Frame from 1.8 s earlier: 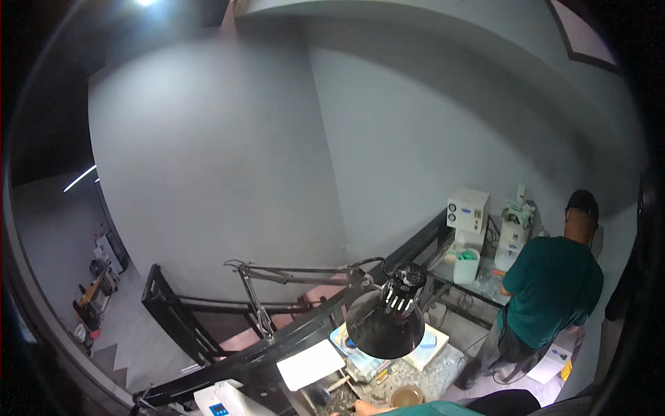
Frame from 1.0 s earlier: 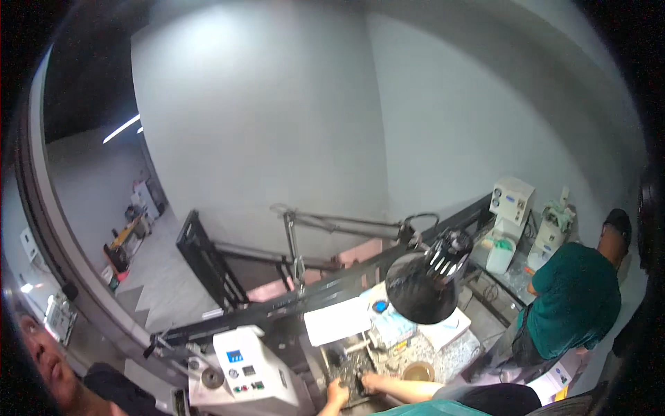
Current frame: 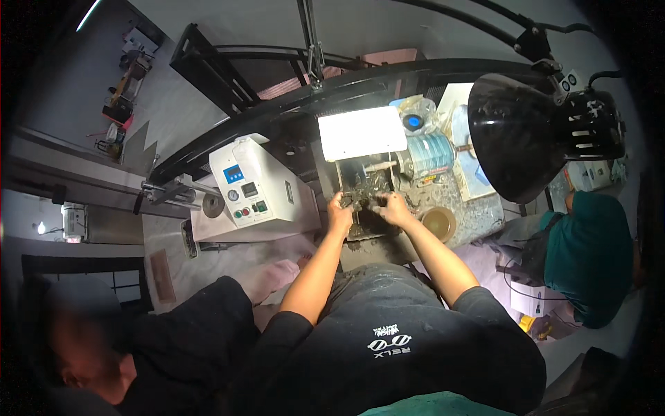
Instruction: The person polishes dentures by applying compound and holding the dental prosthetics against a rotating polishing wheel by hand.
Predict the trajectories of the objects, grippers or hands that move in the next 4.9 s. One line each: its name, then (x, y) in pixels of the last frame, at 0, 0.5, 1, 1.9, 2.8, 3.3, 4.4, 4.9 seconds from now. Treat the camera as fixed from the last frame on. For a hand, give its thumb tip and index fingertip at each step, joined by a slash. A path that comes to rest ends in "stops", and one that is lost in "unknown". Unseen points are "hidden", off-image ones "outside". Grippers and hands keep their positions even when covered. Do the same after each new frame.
slurry-covered denture: (348, 200) (356, 201) (358, 190) (357, 196) (357, 194) (355, 200) (357, 191) (357, 192)
left hand: (354, 207)/(352, 195) (359, 208)/(360, 197) (357, 195)/(351, 187) stops
right hand: (374, 208)/(377, 198) (371, 202)/(373, 197) (374, 191)/(378, 186) (371, 199)/(372, 190) (377, 197)/(374, 190) (372, 208)/(376, 193) (376, 193)/(377, 188) (375, 193)/(376, 187)

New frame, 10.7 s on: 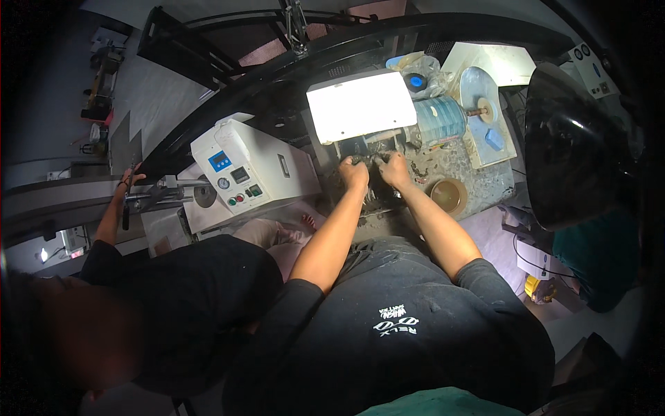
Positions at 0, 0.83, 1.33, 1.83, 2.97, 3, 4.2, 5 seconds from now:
right hand: (375, 160)/(378, 157) (378, 165)/(378, 160) (374, 165)/(375, 159) (374, 160)/(376, 157) (377, 168)/(377, 158) (378, 166)/(378, 156) (382, 172)/(376, 164) (374, 162)/(377, 157)

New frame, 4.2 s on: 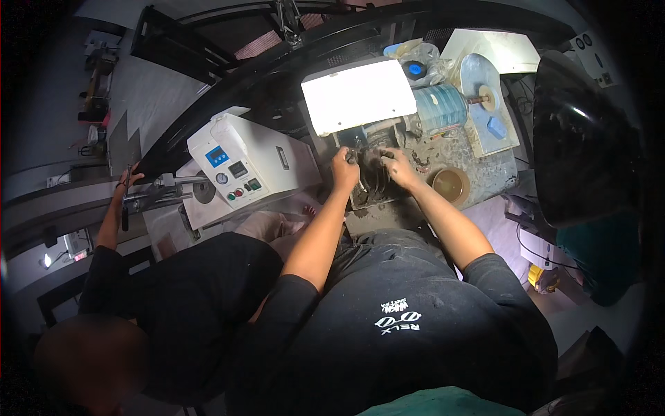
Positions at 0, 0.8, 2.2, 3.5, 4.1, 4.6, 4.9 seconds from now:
right hand: (384, 161)/(378, 154) (375, 151)/(378, 146) (377, 150)/(378, 145) (376, 161)/(376, 152) (374, 154)/(377, 149) stops

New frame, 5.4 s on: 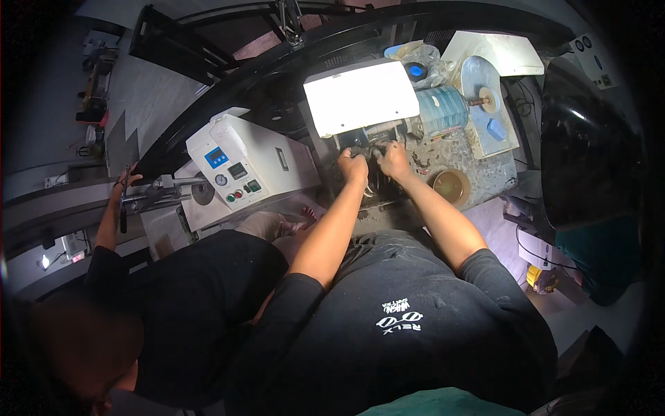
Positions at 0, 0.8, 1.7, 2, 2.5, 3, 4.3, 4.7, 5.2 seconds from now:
right hand: (377, 152)/(379, 148) (376, 155)/(377, 149) (374, 155)/(377, 153) (376, 150)/(377, 146) (372, 156)/(379, 155) (371, 208)/(365, 197) (373, 156)/(379, 154) stops

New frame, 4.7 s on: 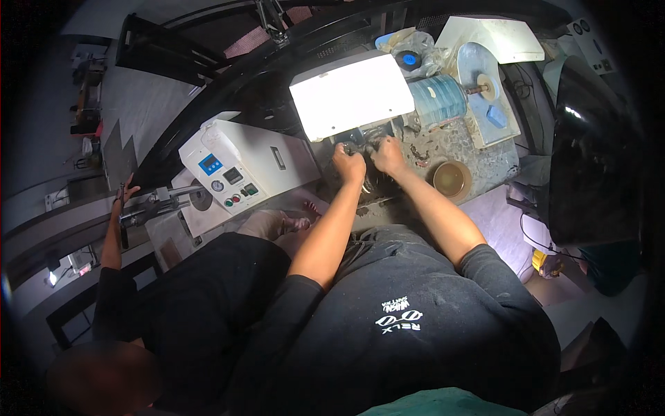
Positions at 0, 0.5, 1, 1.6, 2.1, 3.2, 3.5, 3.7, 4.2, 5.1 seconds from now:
slurry-covered denture: (351, 149) (348, 153) (357, 155) (354, 152) (349, 146) (357, 161) (356, 163) (356, 162) (359, 148) (353, 148)
right hand: (370, 149)/(376, 148) (374, 153)/(380, 145) (366, 198)/(360, 189) (378, 160)/(372, 147) (368, 143)/(372, 137) (387, 194)/(385, 174) (384, 190)/(387, 186) (384, 165)/(382, 157) (371, 143)/(372, 142) (367, 144)/(380, 146)

